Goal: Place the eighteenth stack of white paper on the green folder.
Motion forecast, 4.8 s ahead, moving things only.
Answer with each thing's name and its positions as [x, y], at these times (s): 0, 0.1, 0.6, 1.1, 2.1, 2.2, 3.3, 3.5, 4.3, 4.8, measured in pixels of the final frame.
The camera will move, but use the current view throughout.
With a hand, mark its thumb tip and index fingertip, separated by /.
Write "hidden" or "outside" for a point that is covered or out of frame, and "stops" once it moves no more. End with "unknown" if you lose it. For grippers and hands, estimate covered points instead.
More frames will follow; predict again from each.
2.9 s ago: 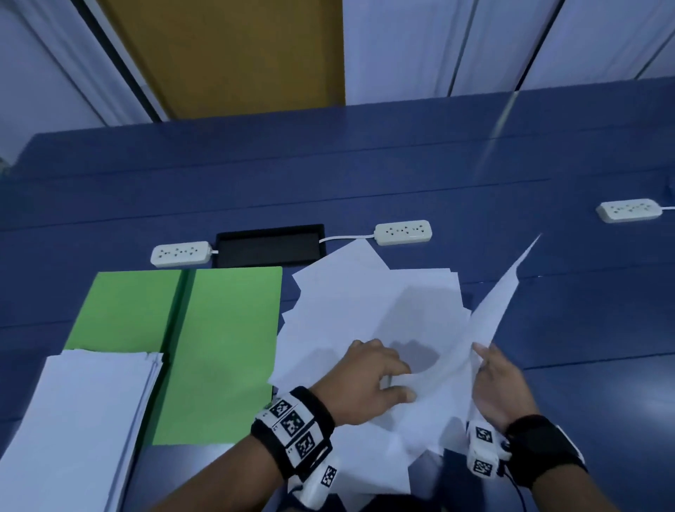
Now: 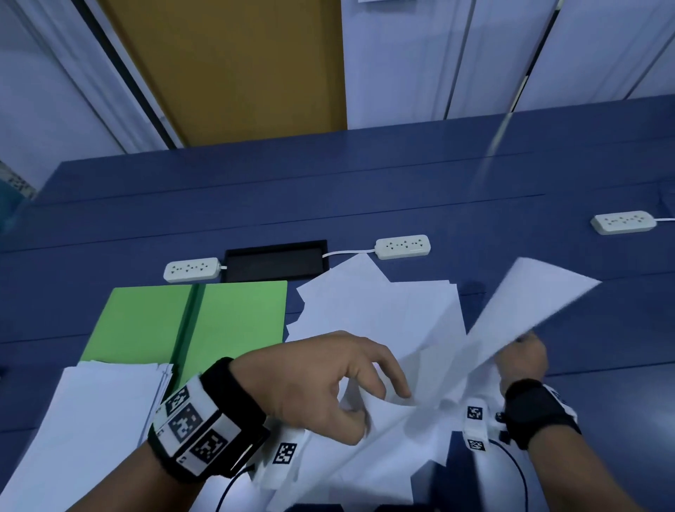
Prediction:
stack of white paper: [459, 364] [461, 370] [395, 381] [406, 378] [387, 380] [388, 381] [403, 353] [392, 334] [346, 368] [377, 329]
left hand: [358, 413]/[343, 419] [357, 416]/[360, 423] [334, 312]/[335, 323] [343, 312]/[352, 314] [342, 300]/[316, 281] [344, 303]/[329, 291] [374, 266]/[365, 273] [349, 230]/[352, 218] [278, 278]/[296, 279] [326, 280]/[332, 271]
right hand: [504, 339]/[498, 342] [519, 336]/[515, 342] [431, 353]/[438, 365] [473, 332]/[434, 334] [440, 358]/[459, 379] [442, 359]/[451, 376] [454, 354]/[458, 340] [457, 346]/[454, 333] [477, 313]/[476, 299] [390, 352]/[388, 337]

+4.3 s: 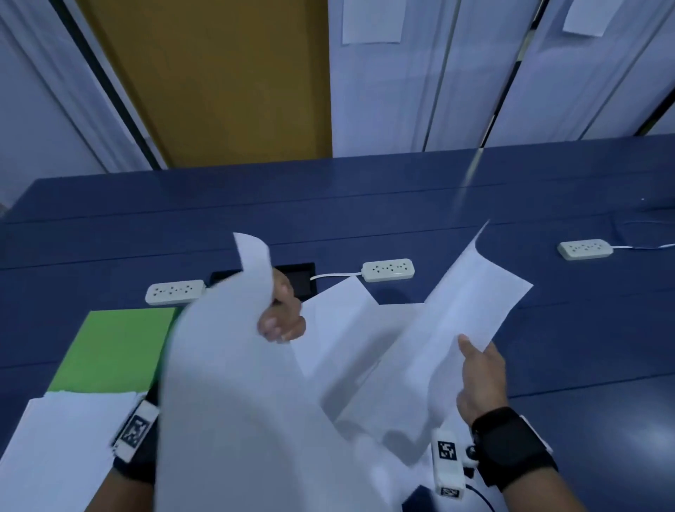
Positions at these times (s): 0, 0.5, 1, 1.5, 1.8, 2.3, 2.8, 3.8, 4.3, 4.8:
stack of white paper: [343, 391] [372, 350] [367, 340] [383, 351] [385, 341] [371, 345] [362, 365] [63, 482] [66, 503] [59, 475]
left hand: [286, 301]/[300, 302] [321, 303]/[326, 294] [303, 296]/[312, 301] [344, 335]/[351, 326] [341, 331]/[347, 317] [341, 351]/[337, 338] [324, 390]/[325, 378] outside outside [62, 473]/[53, 442]
right hand: [463, 334]/[462, 321] [384, 373]/[383, 359] [413, 343]/[408, 321] [427, 340]/[419, 322] [434, 330]/[423, 314] [415, 348]/[413, 333] [388, 387]/[385, 376] [84, 482]/[72, 481] outside/[86, 489] [92, 464]/[120, 442]

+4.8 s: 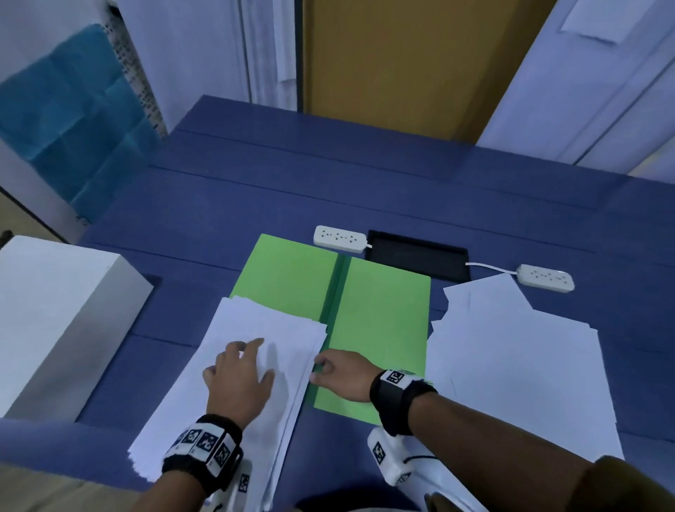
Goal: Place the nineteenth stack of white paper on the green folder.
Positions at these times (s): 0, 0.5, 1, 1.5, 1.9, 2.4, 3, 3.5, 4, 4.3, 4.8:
stack of white paper: [512, 391] [512, 391] [512, 391] [512, 391] [525, 404] [562, 415] [551, 439] [556, 438] [575, 434] [620, 405] [619, 417]
left hand: [271, 370]/[260, 341] [396, 384]/[390, 347] [530, 434]/[521, 397] [515, 407]/[483, 352] [520, 422]/[495, 353] [486, 360]/[477, 325] [478, 345]/[451, 301] [475, 345]/[449, 301] [533, 378]/[548, 382] [582, 366]/[599, 368] [602, 319]/[620, 309]
right hand: [311, 372]/[318, 360] [448, 389]/[448, 378] [559, 407]/[555, 394] [568, 405]/[568, 391] [541, 396]/[546, 379] [623, 431]/[615, 414] [615, 442]/[593, 425] [617, 443]/[594, 420] [622, 437]/[621, 424] outside/[660, 375] [640, 395]/[618, 377]

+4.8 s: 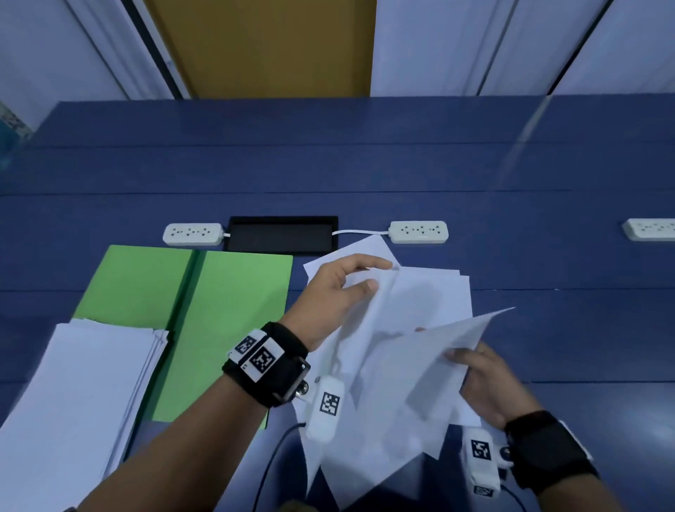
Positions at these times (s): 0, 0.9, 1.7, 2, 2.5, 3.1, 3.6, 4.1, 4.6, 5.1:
stack of white paper: [399, 385] [360, 382] [357, 392] [353, 390] [349, 391] [369, 387] [450, 361] [402, 342] [402, 308] [400, 314]
left hand: [372, 283]/[386, 269] [269, 349]/[287, 336] [307, 399]/[310, 387] [308, 393]/[318, 385] [302, 411]/[293, 390] [336, 385]/[327, 358] [396, 359]/[396, 334] [379, 335]/[374, 317] [368, 308]/[367, 291] [368, 311]/[370, 296]
right hand: [442, 353]/[427, 337] [409, 346]/[396, 335] [373, 338]/[354, 321] [366, 357]/[360, 349] [358, 349]/[348, 334] [420, 369]/[415, 363] [535, 359]/[510, 347] [446, 342]/[446, 326] [442, 317]/[438, 300] [441, 326]/[441, 312]

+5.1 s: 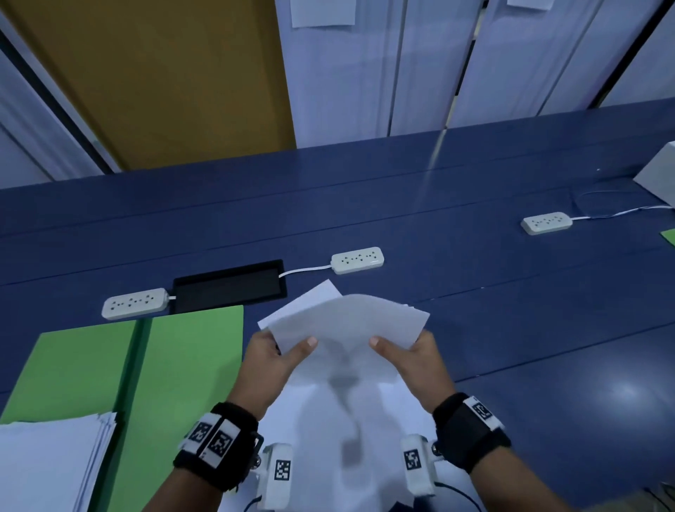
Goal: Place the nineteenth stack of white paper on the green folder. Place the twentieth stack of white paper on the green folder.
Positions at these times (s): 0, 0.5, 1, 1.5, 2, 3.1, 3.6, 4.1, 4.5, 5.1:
stack of white paper: [346, 338] [352, 349] [322, 397] [60, 461] outside [60, 466] stops
left hand: [311, 341]/[310, 326] [318, 372]/[311, 369] [283, 423]/[289, 412] [87, 443]/[95, 410] outside [114, 508]/[117, 471] [265, 435]/[258, 404] [326, 388]/[275, 378] [329, 387]/[277, 387] [314, 373]/[270, 371]
right hand: [379, 340]/[376, 327] [373, 362]/[372, 356] [366, 415]/[359, 403] [208, 426]/[199, 395] [35, 504]/[18, 500] [205, 441]/[205, 434] [365, 407]/[363, 407] [378, 405]/[375, 404] stops

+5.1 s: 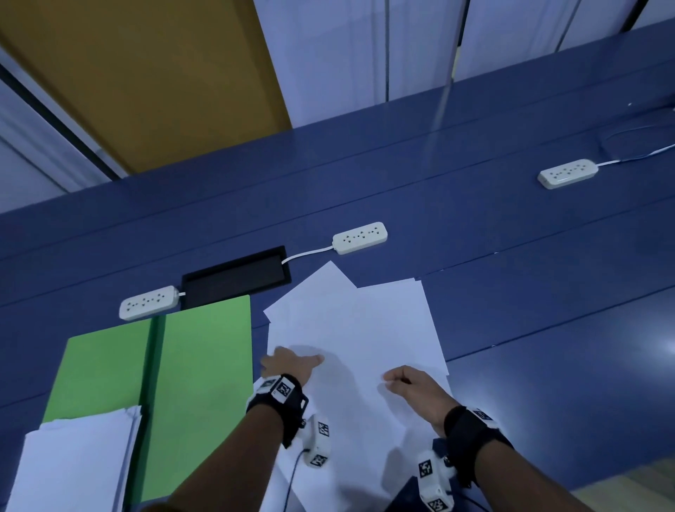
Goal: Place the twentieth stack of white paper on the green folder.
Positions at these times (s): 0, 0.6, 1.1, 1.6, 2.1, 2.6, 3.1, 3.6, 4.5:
stack of white paper: [356, 375] [356, 375] [356, 375] [356, 375] [356, 375] [361, 382] [374, 390] [344, 398] [273, 435]
left hand: [322, 355]/[280, 356] [322, 321]/[288, 315] [332, 322]/[299, 318] [332, 337]/[297, 309] [332, 335]/[295, 309] [316, 330]/[297, 317] [346, 398]/[342, 313] [375, 392]/[314, 300] [184, 425]/[194, 408]
right hand: [388, 382]/[384, 380] [388, 383]/[384, 380] [392, 386]/[384, 381] [418, 346]/[434, 337] [404, 340]/[419, 339] [419, 331]/[416, 326] [432, 353]/[411, 355] [336, 313]/[325, 309] [346, 340]/[340, 340]

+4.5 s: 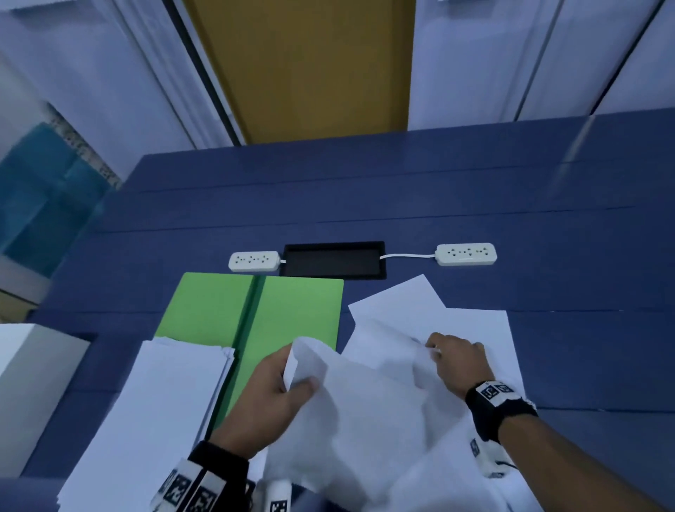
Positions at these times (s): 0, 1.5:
stack of white paper: [364, 417] [341, 434]
right hand: [440, 351]/[432, 349] [447, 395]/[460, 357]

